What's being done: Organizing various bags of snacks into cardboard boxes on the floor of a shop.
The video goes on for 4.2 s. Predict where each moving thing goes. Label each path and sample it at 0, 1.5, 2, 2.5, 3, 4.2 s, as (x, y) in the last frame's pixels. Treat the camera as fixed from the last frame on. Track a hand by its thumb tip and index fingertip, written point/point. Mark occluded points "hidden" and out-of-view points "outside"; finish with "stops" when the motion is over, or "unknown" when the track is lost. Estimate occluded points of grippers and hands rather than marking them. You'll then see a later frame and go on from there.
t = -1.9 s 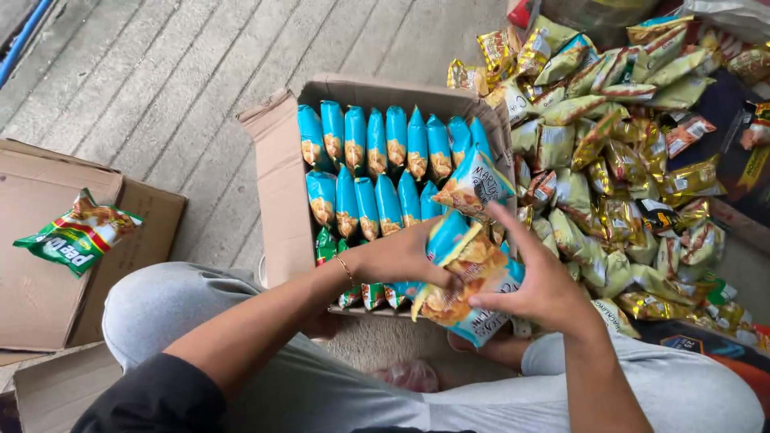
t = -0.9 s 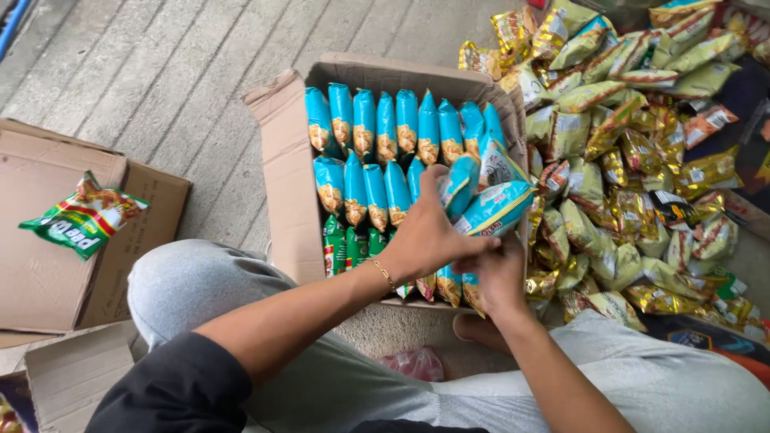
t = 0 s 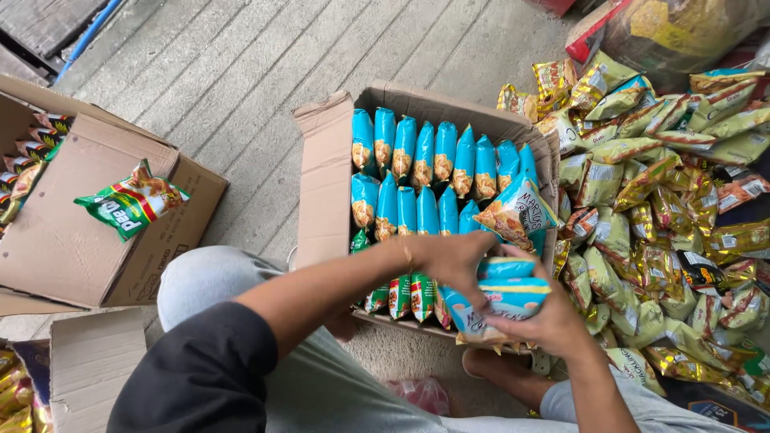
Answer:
pair of teal Marty's snack bags: (503, 298) (384, 123) (372, 117) (378, 112) stops
teal Marty's snack bag: (517, 213) (517, 213) (517, 213) (517, 213) (517, 213) (496, 278)
left hand: (482, 301)/(497, 251) (422, 172)/(405, 144) (432, 174)/(416, 129) (440, 192)/(441, 146) (375, 265)/(369, 243) (496, 293)/(476, 222)
right hand: (489, 325)/(503, 246) (386, 133)/(377, 86) (380, 116)/(376, 100) (442, 170)/(452, 139) (581, 279)/(591, 227) (525, 293)/(532, 243)

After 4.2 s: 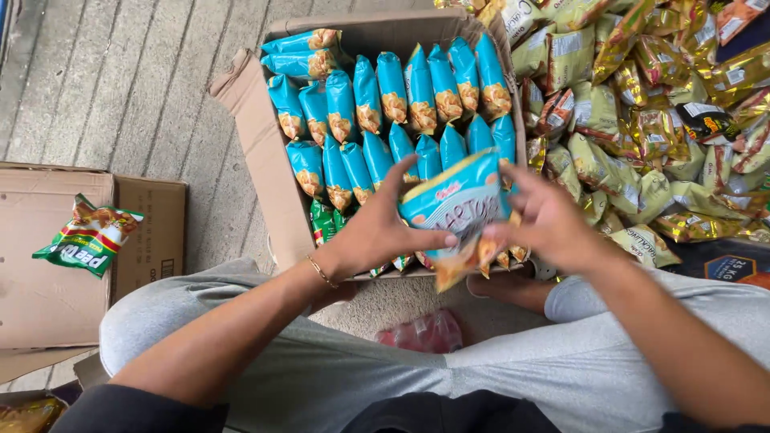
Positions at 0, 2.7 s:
left hand: (447, 242)/(413, 164) (297, 238)/(293, 226)
right hand: (489, 227)/(488, 165) (538, 323)/(545, 322)

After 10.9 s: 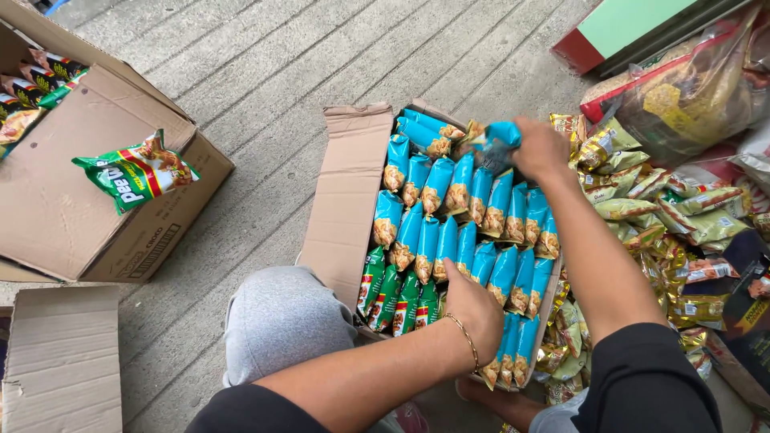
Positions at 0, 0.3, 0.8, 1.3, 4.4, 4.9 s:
teal Marty's snack bag: (493, 142) (510, 146) (520, 141) (566, 144) stops
left hand: (476, 345)/(476, 312) (485, 269)/(481, 258) (474, 237)/(473, 197) (480, 223)/(474, 180) unknown
right hand: (511, 152)/(513, 131) (498, 164)/(504, 137) (477, 170)/(480, 153) (454, 154)/(469, 127) outside outside

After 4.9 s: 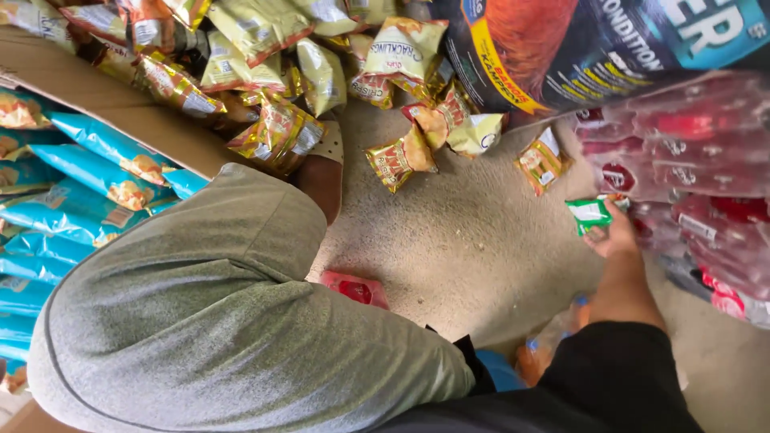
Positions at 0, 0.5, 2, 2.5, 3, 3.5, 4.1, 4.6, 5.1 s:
green Pee Wee snack bag: (594, 213) (477, 200) outside outside outside outside hidden hidden hidden
right hand: (606, 199)/(606, 200) (517, 180)/(511, 169) (99, 421)/(87, 324) (129, 290)/(80, 248) (53, 431)/(40, 355) (66, 432)/(56, 370) (164, 336)/(156, 302) (158, 358)/(140, 332) (159, 375)/(140, 341)

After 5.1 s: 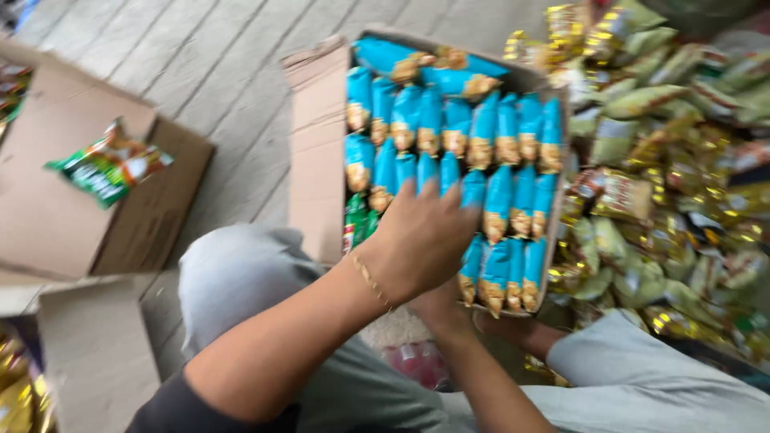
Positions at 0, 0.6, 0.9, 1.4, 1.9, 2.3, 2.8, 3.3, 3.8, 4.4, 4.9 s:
left hand: (466, 236)/(472, 202) (448, 315)/(448, 271) (427, 316)/(434, 267) (389, 293)/(405, 262) (431, 318)/(442, 273) (459, 317)/(457, 279) (454, 319)/(445, 288) (439, 312)/(427, 292) (429, 314)/(430, 280) (426, 291)/(425, 253) (438, 301)/(430, 266)
right hand: (407, 263)/(419, 237) (498, 345)/(498, 310) (579, 337)/(596, 321) (569, 362)/(568, 325) (573, 372)/(564, 336) (550, 372)/(541, 322) (546, 351)/(541, 306) (650, 320)/(631, 282) (567, 261)/(586, 244) (561, 217)/(604, 200) (587, 197)/(624, 182)

